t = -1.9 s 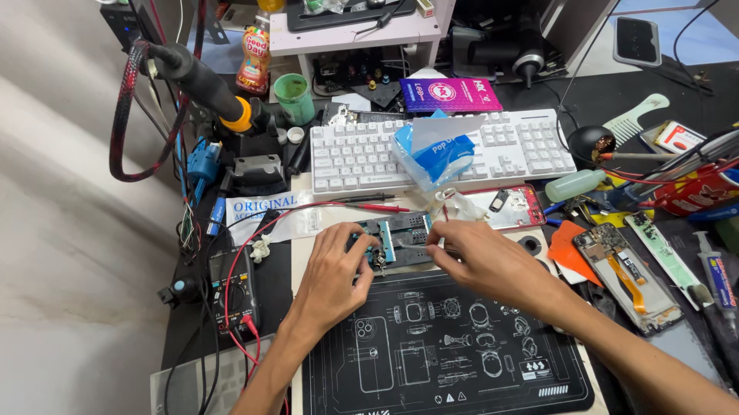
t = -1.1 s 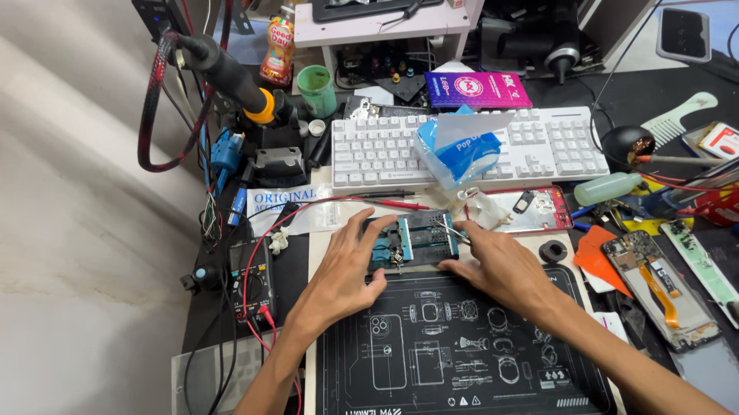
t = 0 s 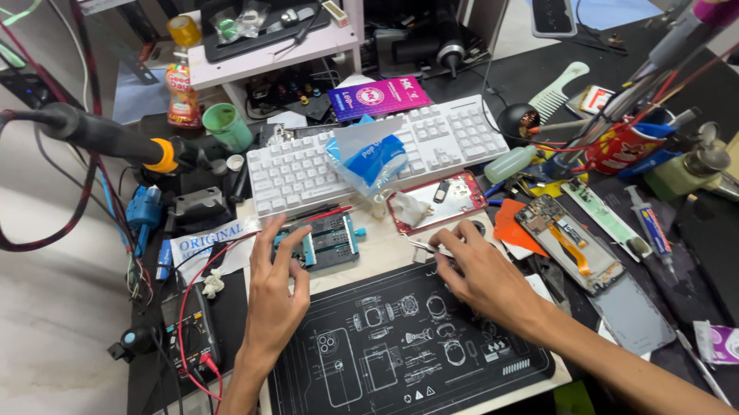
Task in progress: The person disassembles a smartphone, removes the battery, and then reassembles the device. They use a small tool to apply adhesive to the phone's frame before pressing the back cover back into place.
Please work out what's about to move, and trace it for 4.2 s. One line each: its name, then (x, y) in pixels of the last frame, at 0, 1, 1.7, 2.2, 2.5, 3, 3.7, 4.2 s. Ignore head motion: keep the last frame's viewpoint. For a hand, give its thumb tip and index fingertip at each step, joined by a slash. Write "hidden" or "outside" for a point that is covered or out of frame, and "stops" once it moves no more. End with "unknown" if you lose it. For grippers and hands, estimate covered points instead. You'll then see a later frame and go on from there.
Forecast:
metal tweezers: (425, 247) (554, 213) (621, 232) hidden hidden hidden hidden hidden
left hand: (295, 266)/(305, 228) (447, 235)/(457, 224) (467, 245)/(482, 228) (460, 251)/(480, 237) (466, 251)/(483, 237) (473, 253)/(488, 239) (540, 256)/(524, 253) (531, 234)/(522, 232)
right hand: (439, 262)/(437, 244) (561, 236)/(560, 220) (625, 252)/(632, 240) (624, 248)/(625, 234) (622, 242)/(627, 225) (616, 235)/(617, 232) (579, 288)/(594, 270) (571, 288)/(594, 231)

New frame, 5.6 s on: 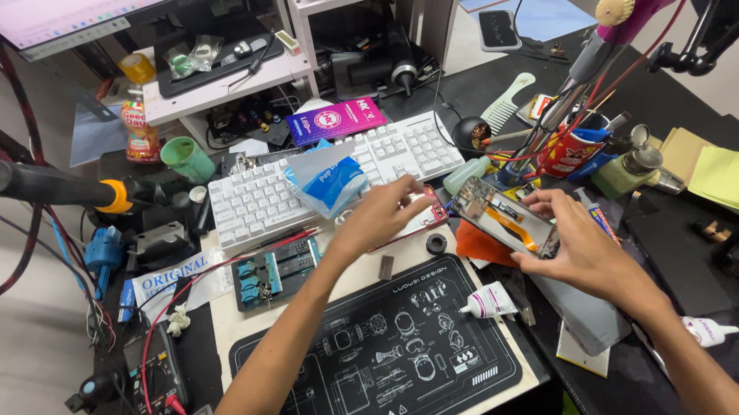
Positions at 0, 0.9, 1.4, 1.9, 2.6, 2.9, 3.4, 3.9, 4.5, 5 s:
opened smartphone with orange flex cable: (506, 219) (510, 180) (523, 177) (497, 192) (497, 304) (509, 329) (512, 329) (509, 333) (505, 342) (504, 345)
left hand: (433, 201)/(422, 191) (463, 145)/(484, 156) (483, 134)/(498, 150) (464, 150)/(480, 162) (491, 266)/(492, 272) (502, 284)/(509, 289) (506, 288)/(509, 290) (507, 299)/(509, 298) (513, 312)/(508, 315) (508, 310)/(505, 315)
right hand: (513, 259)/(530, 199) (393, 327)/(357, 371) (366, 306)/(316, 345) (417, 322)/(401, 307) (552, 290)/(552, 289) (529, 293)/(524, 294) (530, 289)/(532, 291) (536, 279)/(530, 293) (524, 281)/(518, 297) (517, 285)/(520, 298)

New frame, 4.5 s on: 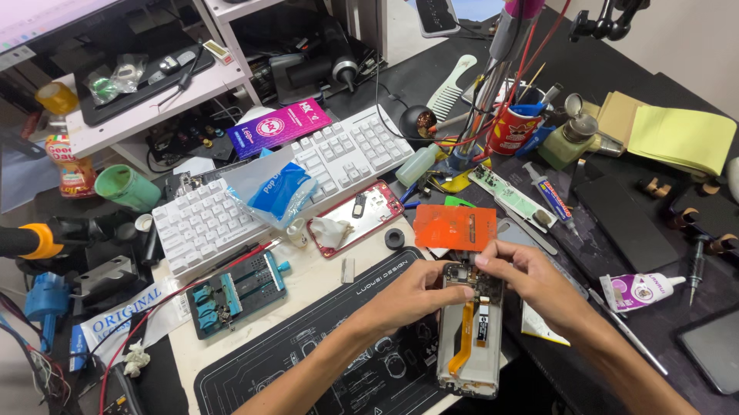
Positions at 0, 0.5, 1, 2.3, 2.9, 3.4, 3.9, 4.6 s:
opened smartphone with orange flex cable: (470, 325) (469, 328) (468, 330) (469, 312) (487, 310) (496, 310) (469, 288) (328, 223)
left hand: (473, 294)/(470, 298) (469, 293)/(468, 298) (470, 293)/(469, 298) (457, 273)/(462, 274) (476, 271)/(483, 282) (490, 270)/(488, 285) (455, 252)/(462, 261) (296, 194)/(313, 194)
right hand: (481, 261)/(478, 278) (475, 267)/(479, 278) (475, 267)/(477, 279) (482, 270)/(482, 276) (500, 268)/(501, 275) (539, 308)/(539, 328) (561, 389)/(561, 373) (510, 338)/(517, 328)

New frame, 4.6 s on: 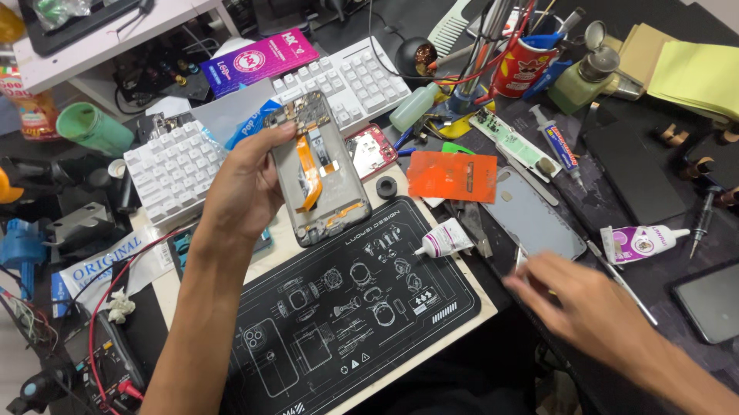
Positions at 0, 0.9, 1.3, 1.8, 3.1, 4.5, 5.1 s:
opened smartphone with orange flex cable: (318, 168) (245, 160) (308, 178) (399, 217) (414, 221) (423, 209) (417, 210)
white phone battery with yellow edges: (544, 280) (544, 280) (544, 280) (544, 280) (530, 271) (499, 174) (468, 183)
orange plastic sheet: (453, 176) (505, 139) (556, 148) (506, 209) stops
grey phone back cover: (532, 219) (532, 219) (532, 219) (532, 219) (547, 239) (494, 225) (494, 225)
left hand: (280, 134)/(301, 135) (208, 115)/(238, 115) (283, 132)/(308, 141) (386, 170)/(399, 189) (392, 183)/(406, 187) (396, 178)/(410, 188) (389, 178)/(406, 186)
right hand: (509, 292)/(517, 281) (509, 190)/(529, 122) (559, 197)/(596, 147) (738, 162)/(734, 138) (503, 287)/(540, 230) (514, 176)/(506, 163) (491, 170)/(476, 171)

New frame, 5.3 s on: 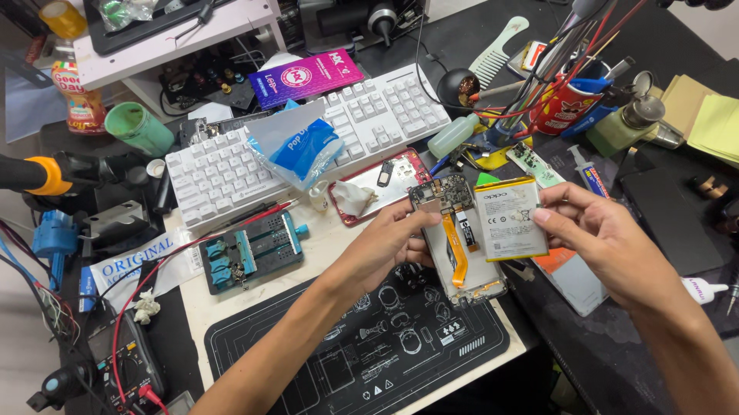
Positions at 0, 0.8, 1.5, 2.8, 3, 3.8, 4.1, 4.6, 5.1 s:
white phone battery with yellow edges: (510, 219) (473, 245) (465, 262) (465, 259) (466, 259) (464, 253) (463, 249) stops
left hand: (434, 216)/(443, 214) (440, 221)/(453, 225) (443, 214)/(449, 229) (450, 240)/(454, 226) (449, 241)/(455, 225) (456, 240)/(460, 219) (452, 234)/(456, 215) (457, 239)/(460, 221) (455, 236)/(458, 213)
right hand: (540, 214)/(531, 210) (497, 240)/(488, 232) (489, 258)/(490, 248) (481, 253)/(474, 247) (483, 251)/(474, 245) (489, 240)/(475, 233) (497, 243)/(477, 229) (490, 245)/(476, 235) (487, 246)/(493, 232)

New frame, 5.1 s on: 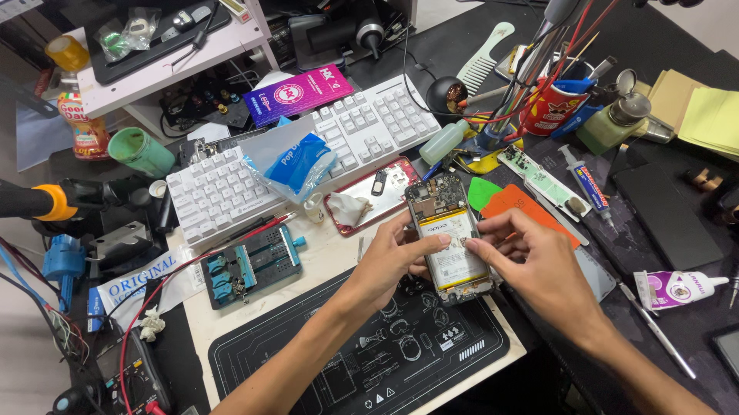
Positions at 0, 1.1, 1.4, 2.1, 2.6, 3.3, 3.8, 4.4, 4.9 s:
white phone battery with yellow edges: (453, 249) (456, 263) (455, 264) (454, 263) (457, 260) (453, 255) (452, 256) (457, 250) (462, 252)
left hand: (445, 239)/(448, 217) (451, 255)/(455, 232) (453, 256)/(456, 233) (453, 252)/(453, 231) (454, 252)/(455, 230) (449, 247)/(448, 224) (450, 247)/(449, 226) (450, 246)/(448, 221) (452, 247)/(452, 220)
right hand: (478, 248)/(484, 233) (480, 268)/(485, 255) (479, 270)/(484, 260) (478, 264)/(484, 250) (469, 264)/(478, 242) (473, 254)/(477, 232) (479, 255)/(485, 248) (487, 243)/(496, 239) (485, 250)/(476, 232)

